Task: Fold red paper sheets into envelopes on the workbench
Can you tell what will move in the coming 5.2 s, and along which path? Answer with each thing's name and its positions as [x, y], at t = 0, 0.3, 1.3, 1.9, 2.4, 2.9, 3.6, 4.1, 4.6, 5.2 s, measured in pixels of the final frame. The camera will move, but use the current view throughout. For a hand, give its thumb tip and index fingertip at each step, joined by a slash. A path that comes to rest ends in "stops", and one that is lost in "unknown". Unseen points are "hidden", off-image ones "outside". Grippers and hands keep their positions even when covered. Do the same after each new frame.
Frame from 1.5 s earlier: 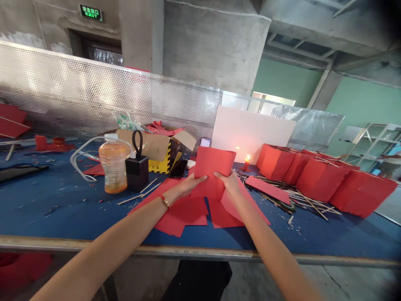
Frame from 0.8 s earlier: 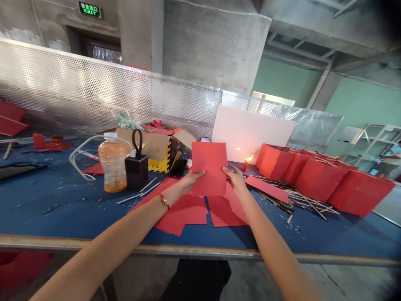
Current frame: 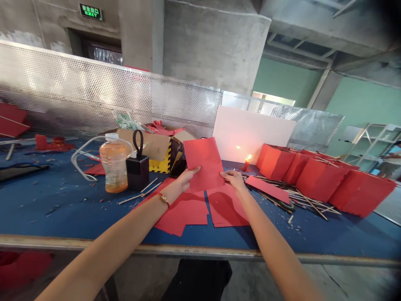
red paper sheet: [204, 164] [202, 162] [216, 181] [218, 183] [218, 185] [215, 179] [208, 172] [204, 169] [202, 166] [213, 176]
left hand: [203, 165]/[202, 166] [202, 163]/[201, 164] [216, 180]/[215, 182] [218, 182]/[216, 184] [217, 183]/[217, 183] [215, 179]/[214, 180] [208, 172]/[209, 172] [202, 169]/[202, 170] unknown
right hand: [219, 173]/[221, 175] [219, 174]/[220, 175] [230, 163]/[234, 173] [241, 161]/[240, 168] [243, 162]/[242, 171] [234, 163]/[233, 173] [224, 166]/[224, 172] [221, 169]/[223, 177] [225, 166]/[225, 174] [225, 169]/[223, 171]

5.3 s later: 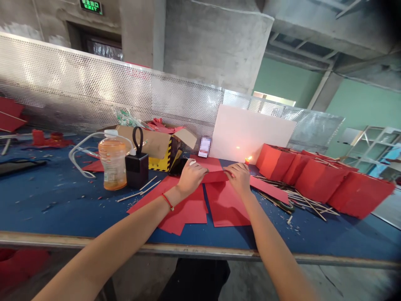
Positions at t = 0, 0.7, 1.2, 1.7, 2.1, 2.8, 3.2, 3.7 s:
red paper sheet: [214, 176] [211, 177] [211, 172] [221, 190] [224, 179] [213, 204] [198, 178] [201, 176]
left hand: [207, 172]/[209, 175] [207, 175]/[209, 178] [200, 165]/[203, 167] [212, 175]/[214, 172] [208, 160]/[214, 162] [210, 177]/[209, 177] [193, 159]/[190, 160] [194, 158]/[192, 157]
right hand: [224, 169]/[222, 170] [215, 176]/[214, 178] [239, 168]/[237, 167] [219, 179]/[215, 180] [233, 164]/[232, 167] [218, 180]/[217, 183] [241, 171]/[241, 175] [221, 177]/[221, 179]

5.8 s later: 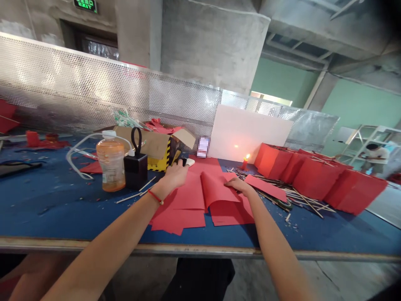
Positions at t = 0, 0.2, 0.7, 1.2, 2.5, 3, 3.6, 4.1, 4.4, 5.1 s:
red paper sheet: [203, 189] [202, 192] [203, 191] [203, 189] [203, 190] [203, 187] [202, 182] [202, 182] [202, 182] [202, 178]
left hand: [181, 175]/[188, 167] [198, 181]/[200, 178] [197, 181]/[202, 176] [200, 180]/[200, 173] [201, 182]/[201, 177] stops
right hand: [224, 184]/[228, 186] [226, 189]/[233, 189] [230, 190]/[232, 191] [228, 193]/[232, 194] [227, 193]/[235, 192] [229, 182]/[231, 184] [227, 186]/[234, 189] [227, 191]/[234, 197] [226, 192]/[235, 197] [229, 182]/[234, 186]

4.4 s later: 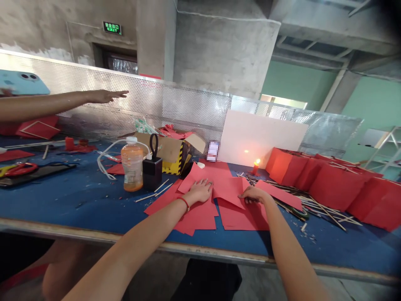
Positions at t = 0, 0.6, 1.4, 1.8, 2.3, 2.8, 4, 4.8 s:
red paper sheet: [212, 186] [213, 182] [213, 182] [214, 183] [214, 182] [210, 177] hidden [193, 211]
red paper sheet: [243, 212] [243, 212] [243, 212] [243, 212] [243, 212] [243, 212] [243, 212] [239, 198]
left hand: [212, 188]/[212, 183] [211, 188]/[211, 182] [211, 187]/[212, 182] [211, 187]/[212, 182] [211, 187]/[211, 182] [190, 173]/[192, 166] unknown
right hand: [236, 197]/[246, 202] [240, 186]/[245, 191] [242, 193]/[248, 196] [243, 191]/[247, 195] [244, 189]/[249, 192] [227, 183]/[232, 186] [224, 196]/[228, 183] [232, 187]/[234, 185]

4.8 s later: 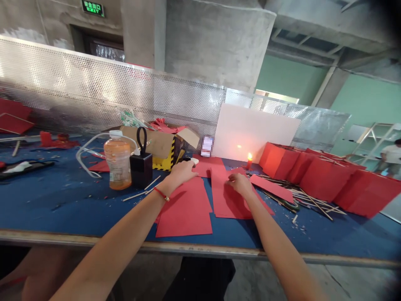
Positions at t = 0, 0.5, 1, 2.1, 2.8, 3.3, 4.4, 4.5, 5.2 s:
red paper sheet: [232, 195] [233, 193] [235, 193] [222, 170] [209, 176] [205, 174] [210, 178] stops
left hand: [198, 174]/[194, 169] [209, 189]/[211, 179] [210, 190]/[211, 181] [209, 168]/[209, 165] [194, 158]/[203, 160] [204, 160]/[201, 156] [208, 166]/[209, 163] [207, 166]/[210, 163] [207, 173]/[210, 169]
right hand: [226, 182]/[228, 180] [238, 187]/[246, 185] [248, 183]/[250, 182] [239, 167]/[243, 165] [227, 174]/[221, 165] [211, 179]/[213, 164] [214, 177]/[216, 168] stops

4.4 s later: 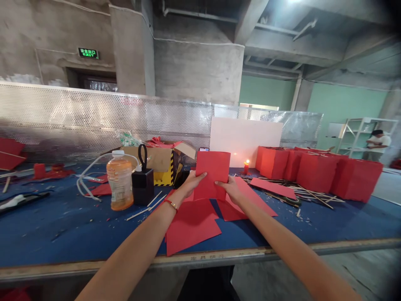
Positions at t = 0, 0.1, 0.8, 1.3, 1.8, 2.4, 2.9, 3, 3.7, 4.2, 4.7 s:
red paper sheet: [212, 175] [212, 175] [211, 175] [208, 172] [207, 171] [203, 169] [212, 179] [216, 182] [219, 189] [220, 189] [217, 182]
right hand: [215, 182]/[216, 174] [215, 182]/[215, 174] [215, 182]/[216, 174] [219, 177]/[221, 177] [220, 178]/[222, 180] [220, 175]/[224, 182] [220, 176]/[225, 183] [224, 172]/[227, 179] [238, 167]/[238, 174] [240, 168]/[241, 173] [234, 169]/[231, 175]

